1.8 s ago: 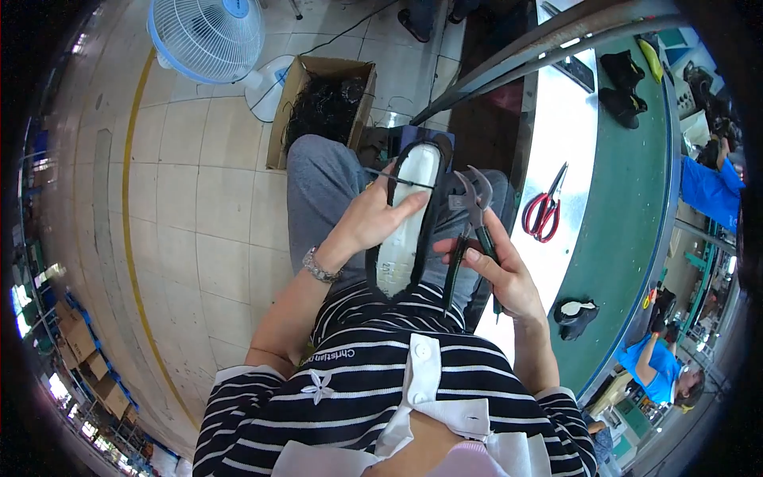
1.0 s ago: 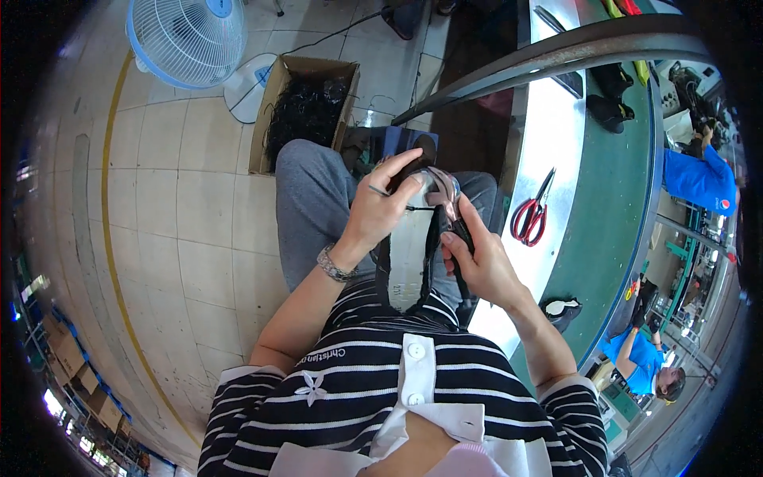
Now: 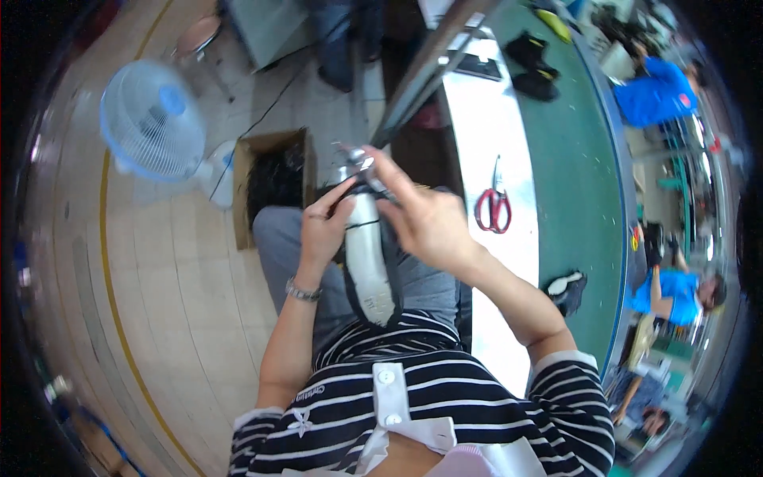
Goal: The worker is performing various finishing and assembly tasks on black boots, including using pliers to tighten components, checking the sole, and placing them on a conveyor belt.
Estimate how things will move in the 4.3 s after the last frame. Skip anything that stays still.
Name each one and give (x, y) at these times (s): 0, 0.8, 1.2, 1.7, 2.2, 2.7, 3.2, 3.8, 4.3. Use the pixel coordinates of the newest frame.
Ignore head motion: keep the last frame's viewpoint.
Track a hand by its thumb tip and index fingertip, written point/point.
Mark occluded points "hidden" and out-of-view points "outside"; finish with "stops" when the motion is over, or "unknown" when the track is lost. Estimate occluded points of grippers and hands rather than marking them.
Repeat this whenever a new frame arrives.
black boot with white insole: (370, 253) (361, 257) (366, 245) (372, 247) (361, 265) (370, 263) (365, 259) (368, 263) (367, 270)
green-handled lasting pliers: (372, 175) (507, 299) stops
red-handled scissors: (494, 200) (494, 200) (494, 200) (494, 200) (494, 200) (489, 203) (412, 302) (425, 294) (476, 270)
left hand: (352, 202)/(352, 181) (347, 184)/(358, 189) (338, 181)/(350, 185) (342, 180)/(353, 186) (344, 185)/(354, 188) (354, 224)/(337, 194) (349, 237)/(341, 215) (352, 239)/(346, 227) (248, 240)/(247, 226)
right hand: (385, 209)/(375, 149) (535, 303)/(557, 303) (656, 413)/(650, 427) (655, 441)/(651, 449) (648, 351)/(656, 350) (483, 223)/(494, 209) (454, 329)/(409, 322) (432, 301)/(427, 318) (463, 260)/(467, 259)

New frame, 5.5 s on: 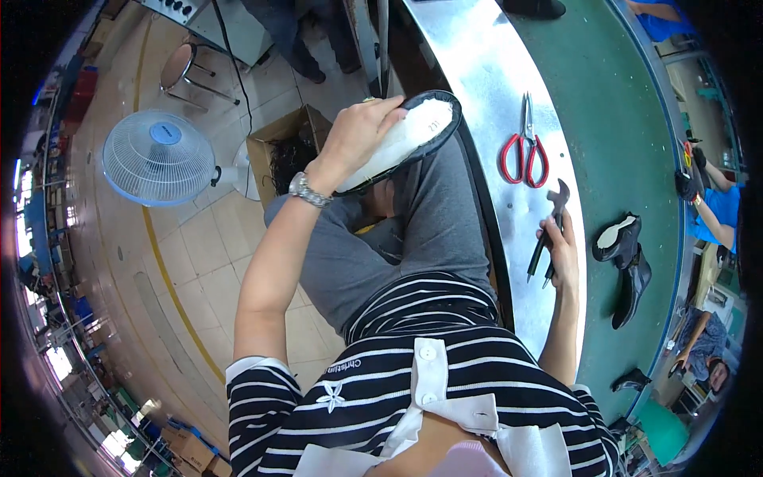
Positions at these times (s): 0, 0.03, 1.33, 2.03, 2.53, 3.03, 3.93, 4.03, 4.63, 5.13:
black boot with white insole: (399, 141) (400, 140) (409, 150) (414, 146) (410, 141) (405, 151) (391, 147) (392, 147) (405, 165) (351, 212)
green-handled lasting pliers: (551, 224) (549, 220) (453, 123) (467, 134) (433, 124) (415, 123) (389, 136) (382, 152) (431, 111) (387, 220)
left hand: (409, 117)/(402, 107) (407, 112)/(398, 106) (421, 173)/(408, 135) (421, 165)/(407, 129) (419, 161)/(410, 140) (379, 168)/(368, 136) (374, 184)/(322, 136) (378, 184)/(315, 133) (369, 203)/(307, 145) (311, 223)/(312, 216)
right hand: (550, 222)/(553, 208) (543, 217)/(549, 199) (460, 144)/(462, 97) (457, 136)/(452, 98) (450, 152)/(437, 103) (431, 146)/(424, 88) (405, 161)/(395, 101) (400, 170)/(383, 120) (445, 136)/(436, 93) (406, 246)/(383, 203)

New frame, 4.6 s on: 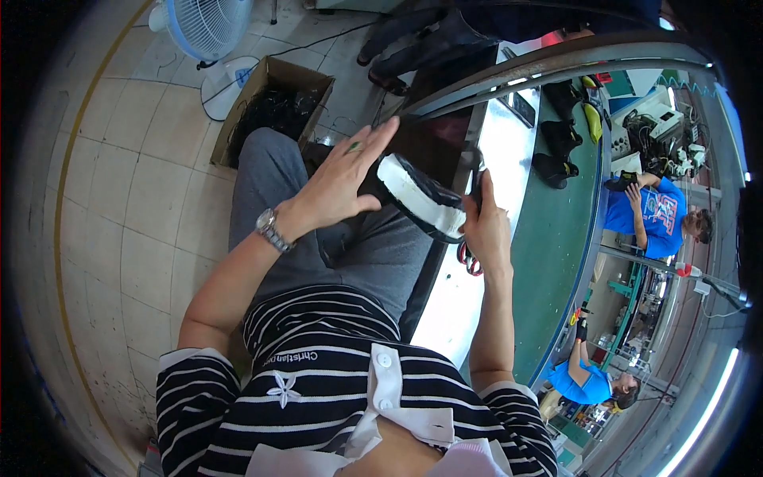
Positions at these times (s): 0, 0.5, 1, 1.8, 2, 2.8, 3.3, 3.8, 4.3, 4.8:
black boot with white insole: (422, 198) (342, 197) (369, 212) (359, 221) (363, 221) (361, 220) (362, 213) (371, 210) (363, 217) (361, 217)
green-handled lasting pliers: (476, 181) (395, 228) (379, 228) (386, 169) (383, 183) (369, 208) (352, 226) (344, 255) (310, 292) (431, 270)
left hand: (376, 203)/(396, 126) (324, 182)/(318, 176) (343, 228)/(339, 204) (366, 194)/(362, 169) (370, 201)/(370, 180) (334, 211)/(356, 200) (354, 239)/(345, 190) (352, 280)/(361, 258) (355, 282)/(361, 261) (377, 224)/(364, 186)
right hand: (465, 202)/(480, 172) (396, 257)/(397, 212) (390, 254)/(371, 208) (414, 201)/(391, 157) (401, 208)/(385, 165) (382, 230)/(367, 189) (381, 245)/(352, 199) (382, 273)/(339, 237) (365, 297)/(322, 276) (419, 287)/(443, 258)

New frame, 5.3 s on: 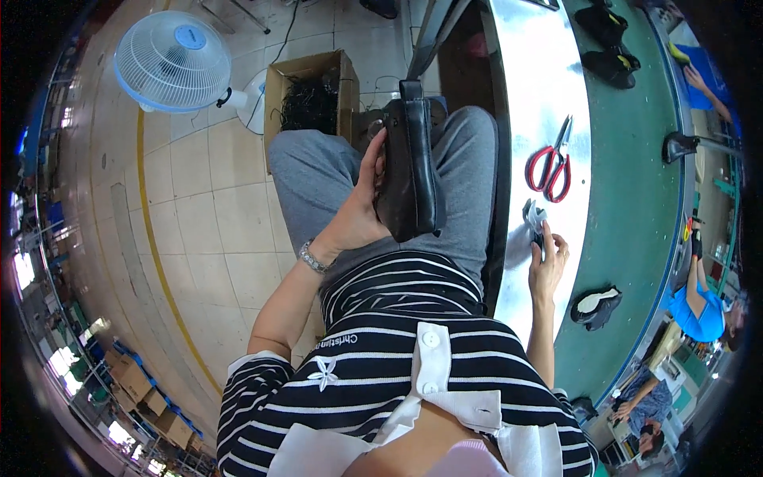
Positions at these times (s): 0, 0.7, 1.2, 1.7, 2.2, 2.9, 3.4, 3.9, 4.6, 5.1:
black boot with white insole: (410, 167) (552, 166) (627, 226) stops
black boot with white insole: (610, 67) (610, 67) (610, 67) (614, 81) (596, 180) (336, 186) (365, 193) (393, 176) (390, 177) (399, 178)
green-handled lasting pliers: (536, 229) (550, 237) (564, 245) (564, 245) (564, 245) (538, 229) (500, 217) (423, 148) (424, 183) (420, 137)
left hand: (416, 235)/(378, 132) (507, 223)/(498, 131) (459, 236)/(478, 200) (455, 234)/(476, 203) (516, 239)/(544, 127) (320, 197)/(330, 180) (361, 169)/(373, 161) (380, 143)/(363, 113) (380, 109)/(385, 91) (382, 110)/(386, 92)
right hand: (536, 246)/(547, 224) (548, 219)/(548, 208) (618, 164)/(634, 162) (611, 73)/(612, 79) (643, 121)/(649, 160) (533, 243)/(549, 225) (496, 221)/(500, 193) (429, 160)/(424, 125) (432, 212)/(422, 158) (422, 146)/(429, 116)

